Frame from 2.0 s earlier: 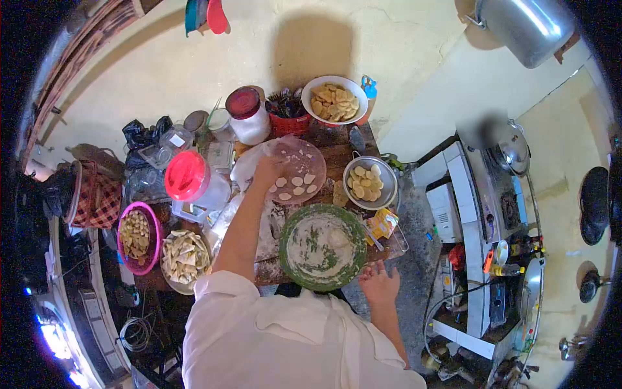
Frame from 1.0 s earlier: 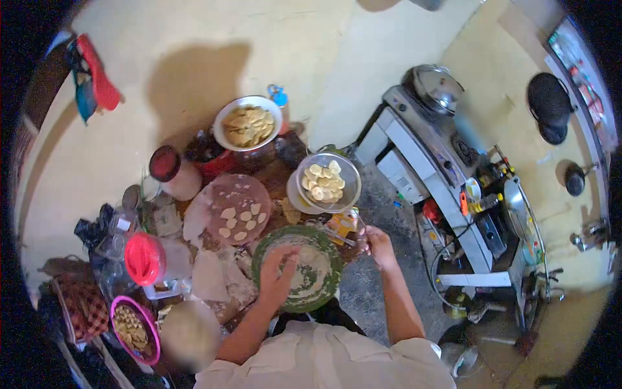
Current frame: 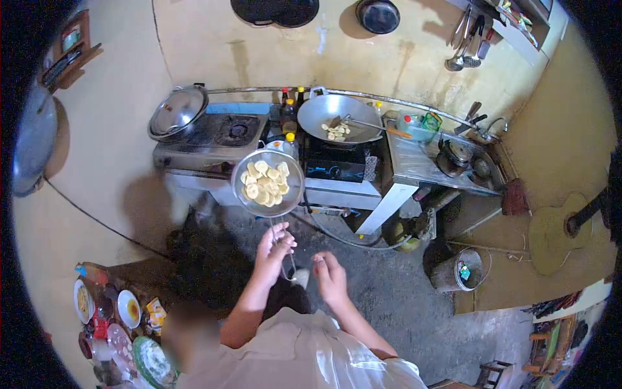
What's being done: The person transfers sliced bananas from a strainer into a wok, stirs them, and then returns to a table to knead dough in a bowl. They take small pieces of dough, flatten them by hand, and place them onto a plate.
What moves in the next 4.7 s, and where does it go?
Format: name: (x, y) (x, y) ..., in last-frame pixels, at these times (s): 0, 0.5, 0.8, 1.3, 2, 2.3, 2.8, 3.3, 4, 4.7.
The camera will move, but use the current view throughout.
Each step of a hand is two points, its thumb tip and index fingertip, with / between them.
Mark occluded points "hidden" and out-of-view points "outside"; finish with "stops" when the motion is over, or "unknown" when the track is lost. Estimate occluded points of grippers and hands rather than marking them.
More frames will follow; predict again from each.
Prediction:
metal mesh strainer: (267, 183) (288, 122) (298, 112) (291, 126) (300, 127) (306, 126) (328, 107) (314, 111) (313, 110) (331, 109)
metal spatula with wooden handle: (367, 124) (367, 124) (365, 122) (372, 113) (365, 130) (369, 125) (369, 95) (375, 114) (359, 130) (369, 96)
batch of fried round slices: (336, 130) (336, 130) (336, 130) (336, 130) (327, 138) (335, 133) (330, 104) hidden hidden hidden
left hand: (290, 239)/(286, 225) (307, 146)/(303, 142) (320, 134)/(316, 130) (328, 138)/(322, 136) (333, 144)/(327, 141) (332, 143)/(327, 140) (346, 124)/(343, 124) (334, 128)/(331, 127) (333, 127)/(330, 126) (345, 126)/(342, 126)
right hand: (319, 259)/(315, 260) (401, 147)/(404, 136) (396, 134)/(394, 122) (395, 122)/(391, 120) (385, 122)/(382, 127) (391, 118)/(387, 122) (400, 100)/(394, 97) (392, 117)/(390, 116) (380, 123)/(375, 126) (397, 97)/(393, 96)

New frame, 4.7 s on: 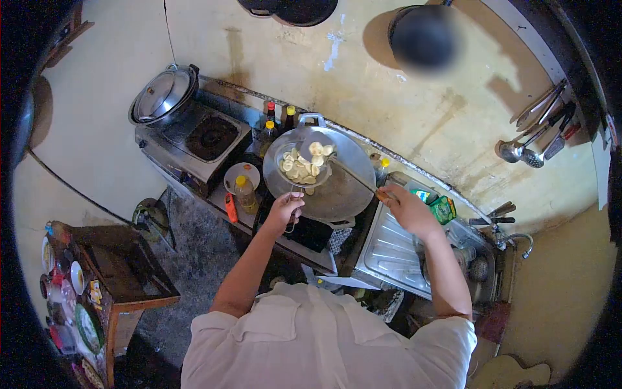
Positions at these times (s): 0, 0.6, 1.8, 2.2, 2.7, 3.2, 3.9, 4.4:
metal mesh strainer: (302, 163) (279, 157) (298, 161) (277, 161) (276, 164) (308, 141) (314, 152) (313, 144)
metal spatula with wooden handle: (350, 173) (360, 187) (366, 165) (342, 202) (350, 187) (374, 136) (361, 185) (348, 191)
left hand: (303, 202)/(302, 197) (282, 198)/(282, 192) (297, 200)/(298, 194) (282, 201)/(282, 195) (280, 206)/(280, 200) (302, 182)/(306, 176) (306, 189)/(308, 184) (305, 187)/(309, 179)
right hand: (387, 199)/(384, 190) (367, 204)/(369, 197) (395, 201)/(393, 191) (361, 214)/(360, 213) (378, 205)/(375, 203) (405, 195)/(404, 177) (382, 220)/(381, 208) (376, 224)/(376, 210)

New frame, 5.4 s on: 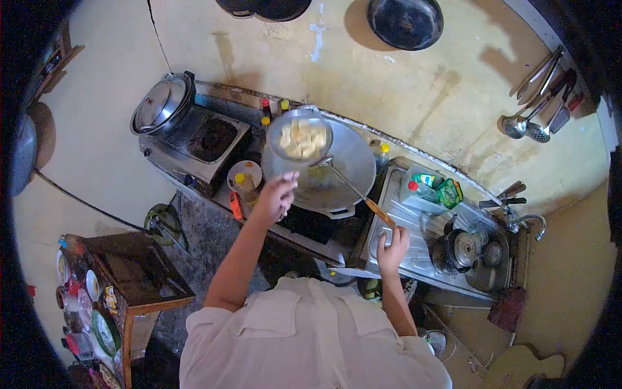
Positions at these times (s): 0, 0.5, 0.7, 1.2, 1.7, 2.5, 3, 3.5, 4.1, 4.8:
metal mesh strainer: (300, 137) (297, 107) (295, 160) (282, 164) (166, 234) (85, 286) (89, 290) stops
large lump of dough: hidden hidden hidden hidden hidden hidden (106, 323) (111, 322) (106, 326) (95, 335)
left hand: (294, 186)/(297, 177) (286, 162)/(291, 152) (287, 196)/(292, 189) (272, 202)/(279, 195) (173, 275)/(180, 263) (96, 306)/(96, 301) (111, 318)/(114, 313) (114, 325)/(109, 318) (107, 329)/(105, 324) (86, 333)/(88, 330)
right hand: (385, 236)/(393, 226) (382, 243)/(388, 235) (374, 261)/(381, 253) (353, 323)/(361, 318) (302, 371)/(307, 367) (175, 355)/(172, 349) (126, 340)/(122, 334) (105, 331)/(101, 325) (109, 331)/(106, 326) (96, 331)/(97, 326)

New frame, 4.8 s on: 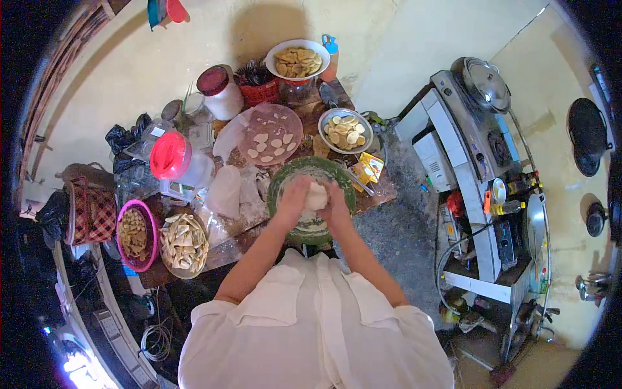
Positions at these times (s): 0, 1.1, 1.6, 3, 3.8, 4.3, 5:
large lump of dough: (315, 196) (311, 195) (326, 189) (317, 196) (300, 198) (315, 194) (310, 205)
left hand: (311, 184)/(312, 181) (304, 170)/(299, 169) (328, 188)/(324, 185) (314, 185)/(314, 189) (268, 155)/(282, 180) (317, 198)/(306, 178) (307, 192)/(310, 198)
right hand: (328, 193)/(328, 185) (320, 186)/(316, 187) (339, 175)/(320, 176) (327, 183)/(311, 189) (299, 218)/(301, 204) (323, 170)/(313, 163) (342, 188)/(305, 181)

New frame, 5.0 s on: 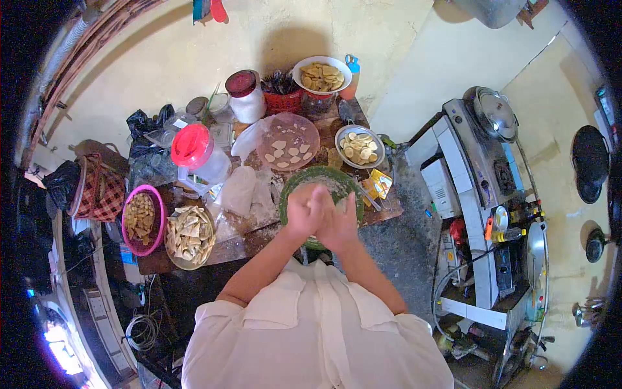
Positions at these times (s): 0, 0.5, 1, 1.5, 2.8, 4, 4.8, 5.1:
large lump of dough: (323, 206) (329, 201) (320, 206) (324, 202) (320, 212) (334, 202) stops
left hand: (323, 192)/(324, 199) (327, 187)/(312, 156) (309, 183)/(330, 191) (314, 193)/(321, 193) (301, 215)/(292, 190) (337, 191)/(336, 159) (310, 201)/(298, 173) (322, 202)/(316, 178)
right hand: (353, 194)/(321, 183) (339, 187)/(328, 191) (315, 205)/(323, 197) (323, 210)/(326, 182) (321, 186)/(319, 196) (347, 174)/(322, 170) (328, 179)/(331, 189) (329, 177)/(330, 188)

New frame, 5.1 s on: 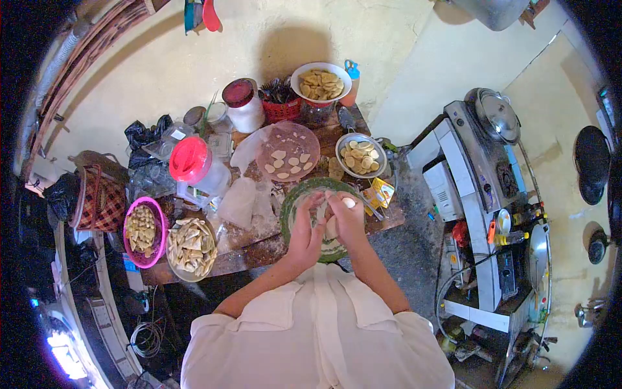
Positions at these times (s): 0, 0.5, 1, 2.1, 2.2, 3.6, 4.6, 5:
large lump of dough: (338, 218) (342, 214) (344, 209) (352, 210) (350, 210) hidden hidden hidden
small piece of dough: hidden hidden hidden (345, 210) (342, 208) (316, 210) hidden hidden
left hand: (323, 220)/(317, 195) (330, 219)/(334, 195) (327, 217)/(333, 205) (351, 223)/(342, 201) (350, 219)/(340, 203) (314, 214)/(314, 211) (364, 273)/(383, 229) (378, 292)/(406, 243)
right hand: (329, 193)/(330, 205) (328, 197)/(328, 202) (330, 196)/(341, 206) (337, 196)/(340, 199) (335, 198)/(339, 199) (321, 212)/(329, 189) (351, 194)/(313, 181) (342, 193)/(298, 186)

